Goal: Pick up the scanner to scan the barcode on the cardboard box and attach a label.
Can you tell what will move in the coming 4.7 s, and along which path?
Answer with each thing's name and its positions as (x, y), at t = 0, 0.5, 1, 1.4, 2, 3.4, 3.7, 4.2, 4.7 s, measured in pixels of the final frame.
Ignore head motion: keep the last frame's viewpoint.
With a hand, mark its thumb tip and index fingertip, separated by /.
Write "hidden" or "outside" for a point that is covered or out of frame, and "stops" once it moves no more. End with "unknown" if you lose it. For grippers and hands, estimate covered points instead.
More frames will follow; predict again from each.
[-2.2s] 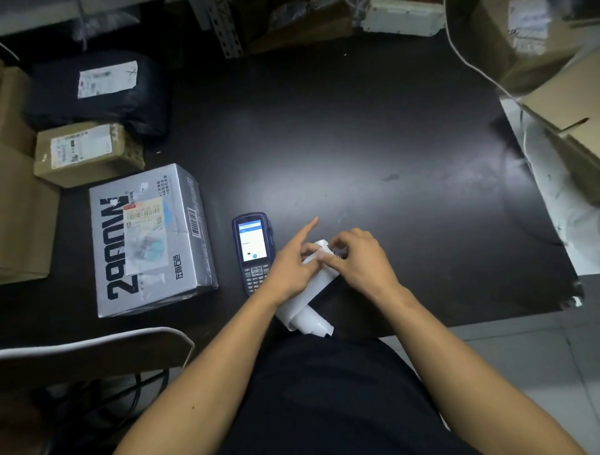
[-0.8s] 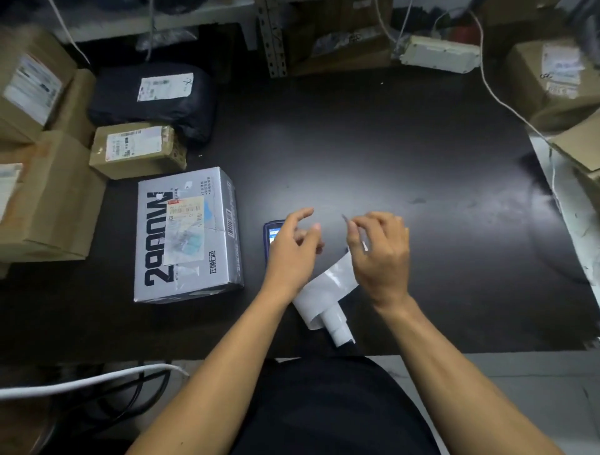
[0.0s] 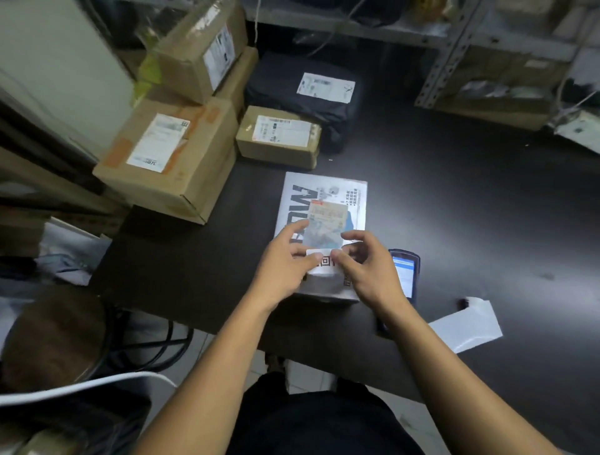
silver 2900W product box: (322, 233) (322, 233) (322, 233) (319, 234) (319, 234) outside outside outside outside
white return sticker: (323, 260) (308, 259) (305, 258) (306, 261) (306, 261) outside outside outside outside
left hand: (323, 254)/(310, 219) (306, 251)/(302, 211) (303, 256)/(290, 214) (299, 272)/(289, 225) (302, 280)/(288, 230) outside outside outside outside
right hand: (334, 250)/(340, 237) (314, 252)/(316, 238) (314, 258)/(334, 228) (322, 270)/(349, 227) (322, 271)/(353, 232) outside outside outside outside

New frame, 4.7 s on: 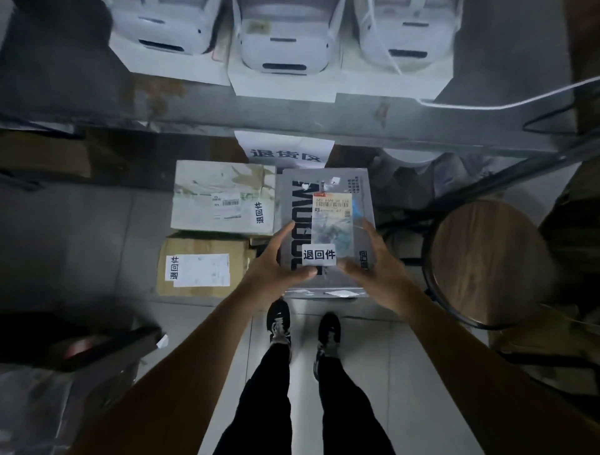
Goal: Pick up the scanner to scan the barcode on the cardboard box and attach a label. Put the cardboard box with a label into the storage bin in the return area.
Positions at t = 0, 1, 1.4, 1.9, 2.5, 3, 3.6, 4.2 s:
silver 2900W product box: (325, 231) (315, 200) (313, 206) (313, 206) (313, 206) (313, 206) hidden hidden
white return sticker: (319, 254) (307, 225) (306, 227) (306, 227) (306, 227) hidden hidden hidden
left hand: (321, 274)/(293, 224) (310, 237)/(288, 202) (319, 238)/(300, 202) (509, 340)/(492, 266) unknown
right hand: (335, 262)/(359, 216) (321, 227)/(340, 195) (339, 241)/(356, 205) (554, 359)/outside unknown

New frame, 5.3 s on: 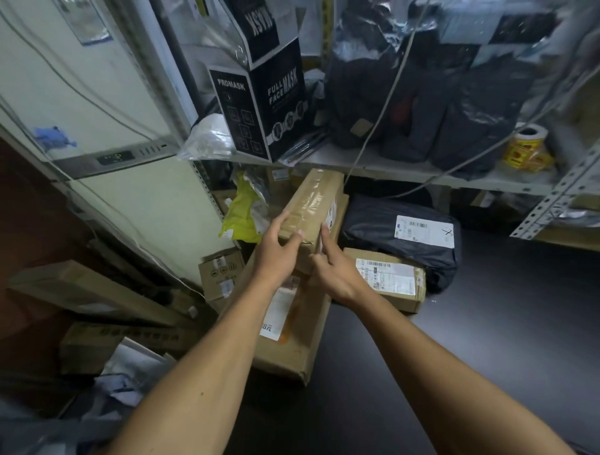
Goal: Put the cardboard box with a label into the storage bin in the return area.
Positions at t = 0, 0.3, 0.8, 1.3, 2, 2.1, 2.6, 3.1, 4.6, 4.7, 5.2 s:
long narrow cardboard box: (312, 212) (324, 240) (400, 366) (431, 422) (425, 409) (417, 403) (399, 393) (422, 410) (426, 416) (428, 419) (420, 419)
left hand: (300, 229)/(291, 210) (311, 265)/(302, 241) (388, 410)/(378, 364) outside/(424, 440) outside/(432, 398) outside/(415, 389) (421, 436)/(371, 364) outside/(407, 373) outside/(404, 390) outside/(415, 386) outside
right hand: (310, 252)/(323, 219) (330, 292)/(337, 252) outside/(421, 391) outside outside outside outside outside outside outside outside

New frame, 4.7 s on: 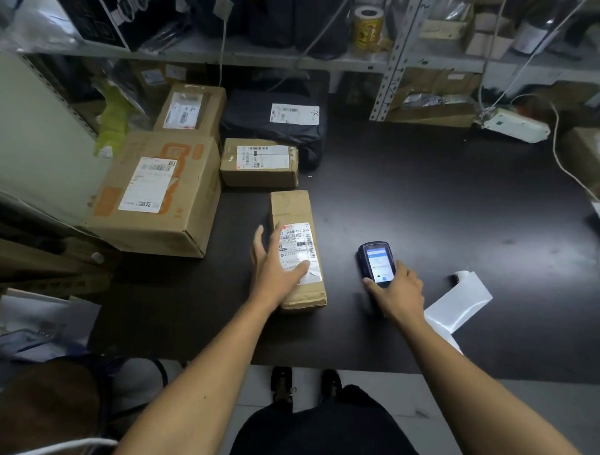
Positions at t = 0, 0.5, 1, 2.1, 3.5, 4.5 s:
white strip of label backing paper: (457, 308) (457, 308) (442, 322) (435, 323) (433, 316) (438, 302)
white return sticker: hidden hidden hidden (469, 288) (491, 268) (310, 227)
left hand: (305, 262)/(281, 222) (444, 268)/(443, 235) (475, 290)/(466, 264) (463, 292)/(470, 263) (457, 271)/(455, 242) (304, 227)/(291, 208)
right hand: (366, 278)/(398, 262) (469, 281)/(490, 274) (472, 304)/(469, 285) (468, 289)/(467, 286) (497, 266)/(497, 272) (320, 225)/(324, 212)

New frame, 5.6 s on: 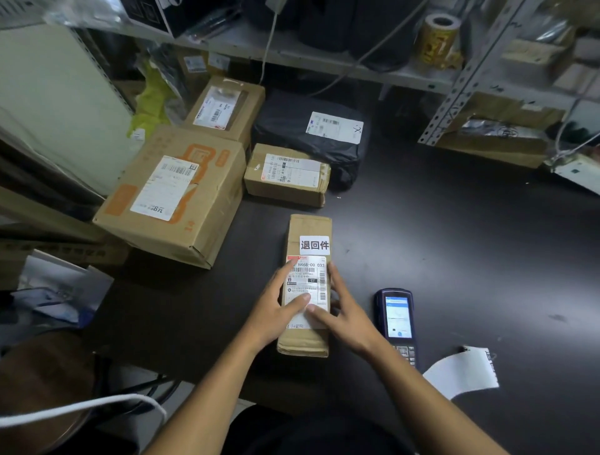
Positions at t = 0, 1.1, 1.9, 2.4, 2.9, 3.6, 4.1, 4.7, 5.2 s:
long narrow cardboard box: (307, 284) (241, 433) outside outside outside outside outside outside outside
white return sticker: (315, 245) (212, 423) outside outside outside outside outside outside outside
left hand: (307, 294)/(301, 257) outside/(214, 444) outside outside outside outside outside outside outside
right hand: (306, 306)/(326, 260) outside/(241, 405) outside outside outside outside outside outside outside

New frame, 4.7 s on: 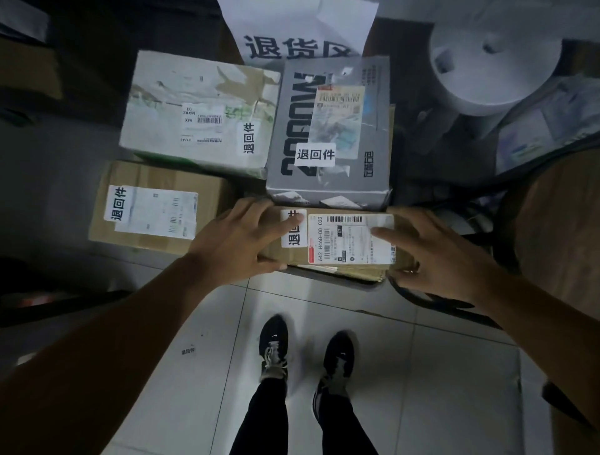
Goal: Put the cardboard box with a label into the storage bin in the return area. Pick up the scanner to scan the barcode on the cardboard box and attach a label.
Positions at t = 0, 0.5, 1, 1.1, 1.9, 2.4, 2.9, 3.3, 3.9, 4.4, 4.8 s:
long narrow cardboard box: (333, 239) (326, 236) (329, 237) (329, 237) (318, 238) (318, 238) (318, 238) hidden hidden hidden hidden
white return sticker: (293, 228) (288, 226) (281, 227) (281, 227) (274, 251) (274, 251) hidden hidden hidden hidden hidden
left hand: (276, 269)/(290, 214) (278, 265)/(285, 217) (278, 271)/(288, 222) (281, 272)/(291, 223) outside unknown
right hand: (395, 281)/(376, 231) (382, 275)/(377, 227) (380, 280)/(381, 222) (378, 283)/(380, 224) unknown

